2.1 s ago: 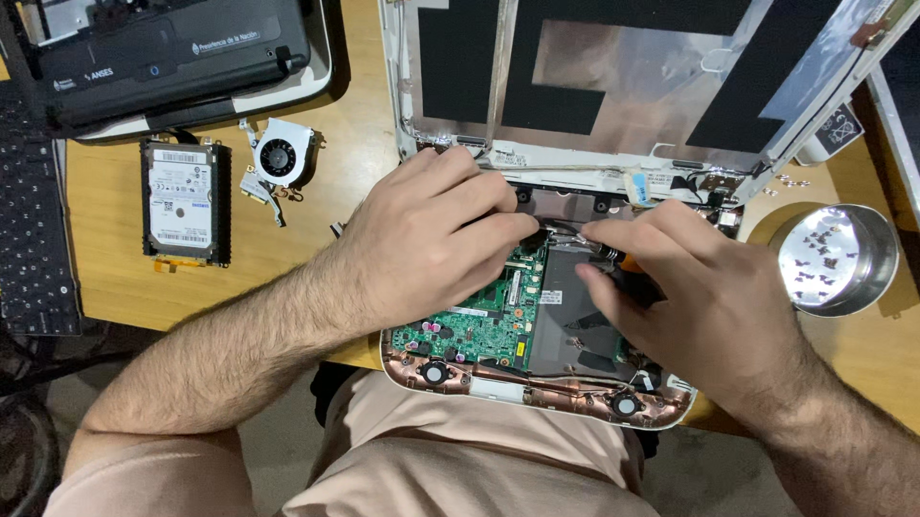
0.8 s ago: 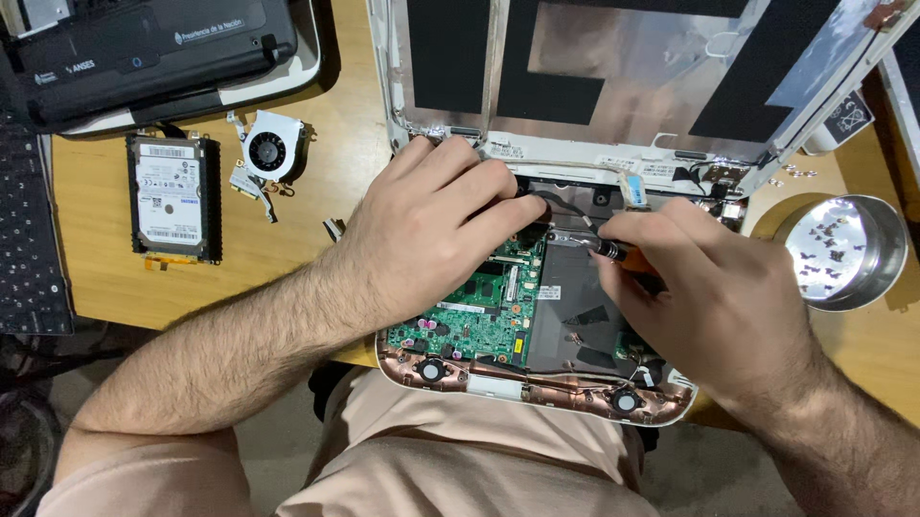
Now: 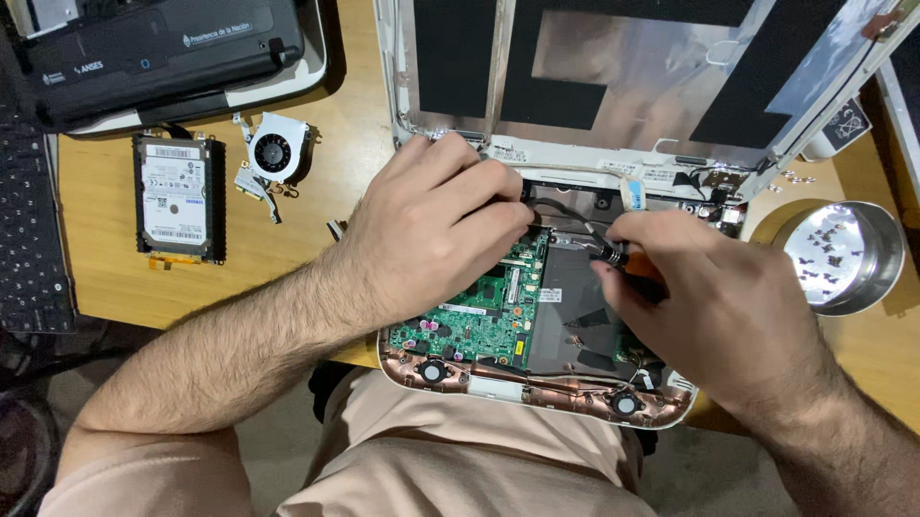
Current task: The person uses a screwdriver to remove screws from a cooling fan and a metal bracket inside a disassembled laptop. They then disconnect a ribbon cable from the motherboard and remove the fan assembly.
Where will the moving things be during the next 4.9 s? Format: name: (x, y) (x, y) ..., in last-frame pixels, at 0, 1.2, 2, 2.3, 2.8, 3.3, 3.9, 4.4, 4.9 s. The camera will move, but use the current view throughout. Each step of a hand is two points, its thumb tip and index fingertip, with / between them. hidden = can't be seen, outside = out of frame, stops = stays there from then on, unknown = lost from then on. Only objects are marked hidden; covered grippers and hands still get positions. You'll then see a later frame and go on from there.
orange-handled screwdriver: (638, 263) (652, 272) (642, 258) (635, 261) (660, 284) (610, 305) (623, 288) (669, 274) (643, 299)
black laptop cable: (586, 225) (591, 240) (596, 239) (593, 225) (597, 230) (600, 233) (600, 233) (600, 233) (608, 244)
left hand: (534, 204)/(518, 210) (533, 227)/(530, 197) (530, 195)/(529, 201) (538, 192)/(515, 203) (506, 178)/(492, 177) (423, 243)/(390, 260) (441, 397)/(413, 330) (438, 377)/(415, 324) (436, 371)/(412, 325)
right hand: (602, 274)/(622, 237) (626, 283)/(626, 231) (626, 265)/(623, 240) (602, 272)/(618, 244) (614, 310)/(649, 261) (606, 322)/(589, 300) (625, 280)/(628, 248) (660, 244)/(662, 245) (586, 280)/(640, 262)

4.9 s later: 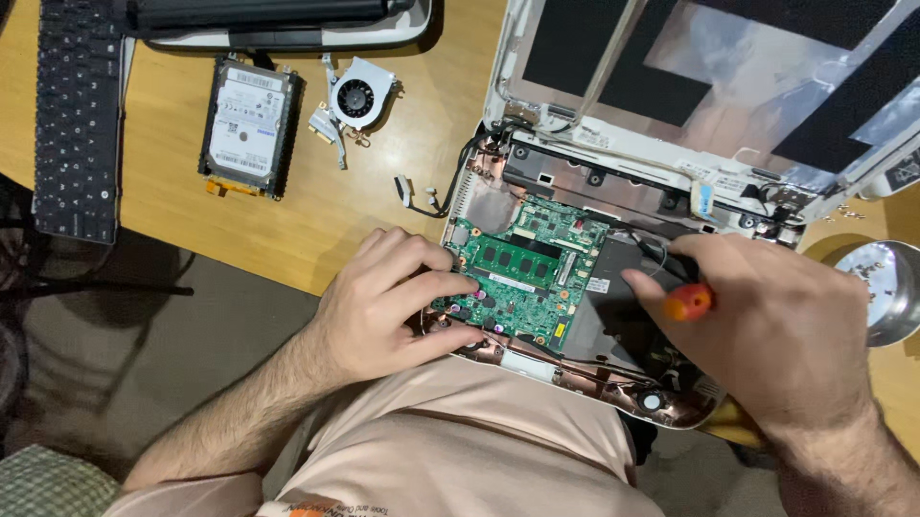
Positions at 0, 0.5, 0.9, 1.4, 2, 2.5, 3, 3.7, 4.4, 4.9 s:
orange-handled screwdriver: (687, 303) (700, 287) (794, 274) (877, 304) (726, 301) (725, 299) (774, 322) (648, 325) (631, 316) (629, 316)
black laptop cable: (661, 246) (667, 240) (675, 266) (683, 270) (677, 251) (670, 260) (680, 244) stops
left hand: (485, 336)/(469, 287) (482, 323)/(472, 286) (483, 322)/(470, 285) (522, 279)/(508, 257) (596, 186)/(582, 187) (571, 260)/(576, 233) (569, 278)/(571, 244) (597, 364)/(594, 273) (593, 357)/(591, 271) (596, 354)/(590, 269)
right hand: (633, 277)/(689, 267) (673, 260)/(699, 273) (720, 241)/(732, 255) (771, 293)/(773, 268) (730, 282)/(741, 294) (687, 283)/(745, 292) (684, 311)/(722, 304) (623, 326)/(648, 327) (625, 341)/(633, 328) (626, 338)/(636, 334)

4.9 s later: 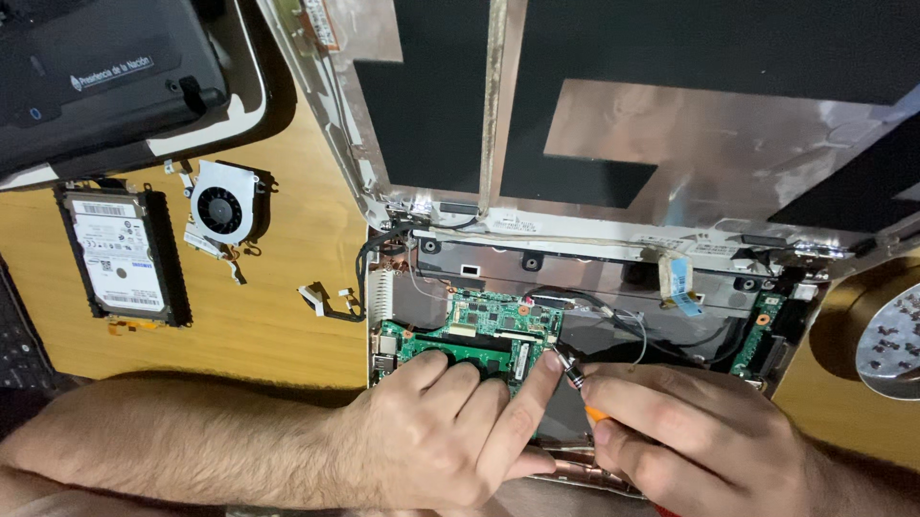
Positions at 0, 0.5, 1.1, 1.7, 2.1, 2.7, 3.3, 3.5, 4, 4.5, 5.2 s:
right hand: (599, 454)/(613, 445) (595, 452)/(623, 449) (597, 451)/(618, 451) (605, 456)/(615, 440) (595, 444)/(615, 437) (592, 442)/(615, 437) (595, 454)/(629, 461) (598, 455)/(624, 460) (596, 450)/(639, 468) (595, 449)/(633, 467) (601, 450)/(599, 429)

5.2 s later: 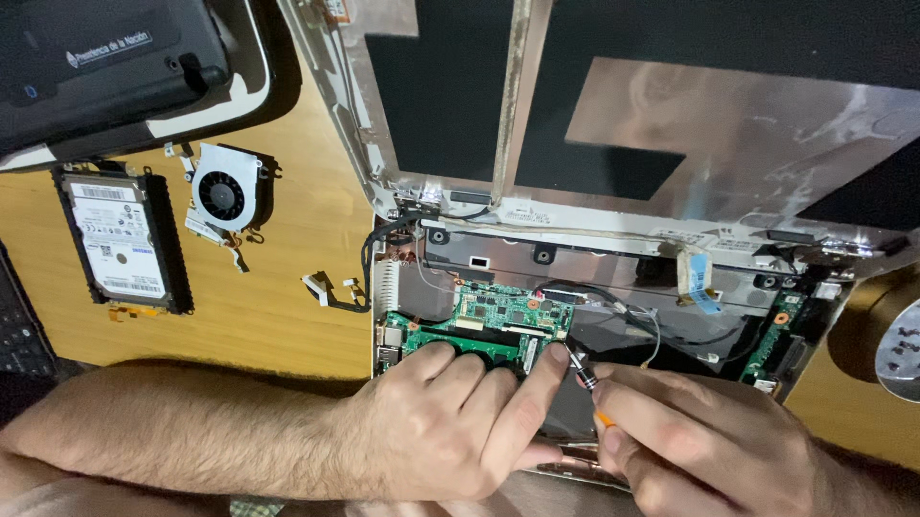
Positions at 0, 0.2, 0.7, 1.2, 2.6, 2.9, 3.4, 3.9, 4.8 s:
right hand: (611, 449)/(609, 427) (605, 448)/(646, 458) (606, 448)/(631, 446) (603, 447)/(629, 445) (604, 451)/(651, 465) (606, 447)/(639, 452) (602, 452)/(640, 459) (603, 443)/(646, 459) (614, 432)/(642, 452)

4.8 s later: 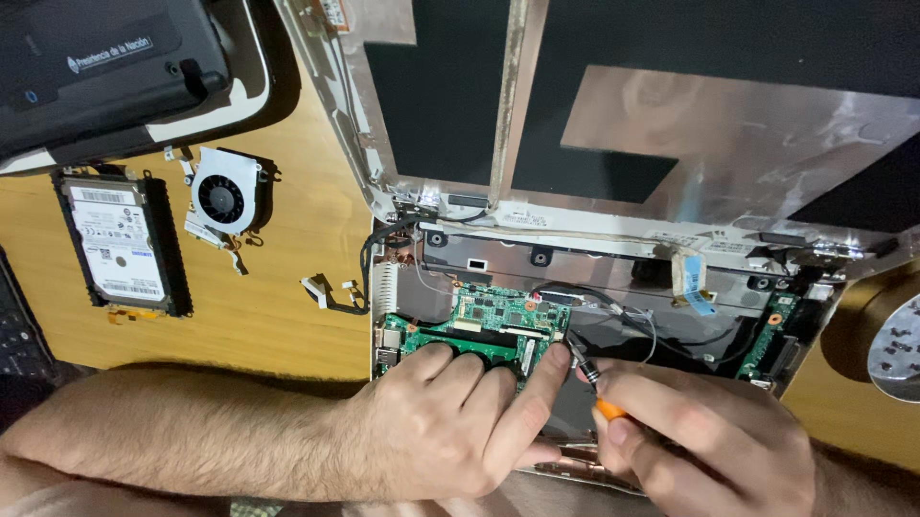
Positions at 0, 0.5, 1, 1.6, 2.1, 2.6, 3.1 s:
left hand: (575, 455)/(560, 349) (576, 456)/(558, 350) (575, 454)/(557, 348) (552, 415)/(558, 370) (554, 421)/(555, 376) (545, 414)/(553, 375) (552, 422)/(554, 373)
right hand: (611, 431)/(639, 451) (605, 445)/(625, 436) (603, 448)/(619, 435) (611, 447)/(630, 450) (598, 436)/(620, 436) (603, 432)/(607, 414) (600, 428)/(602, 413)

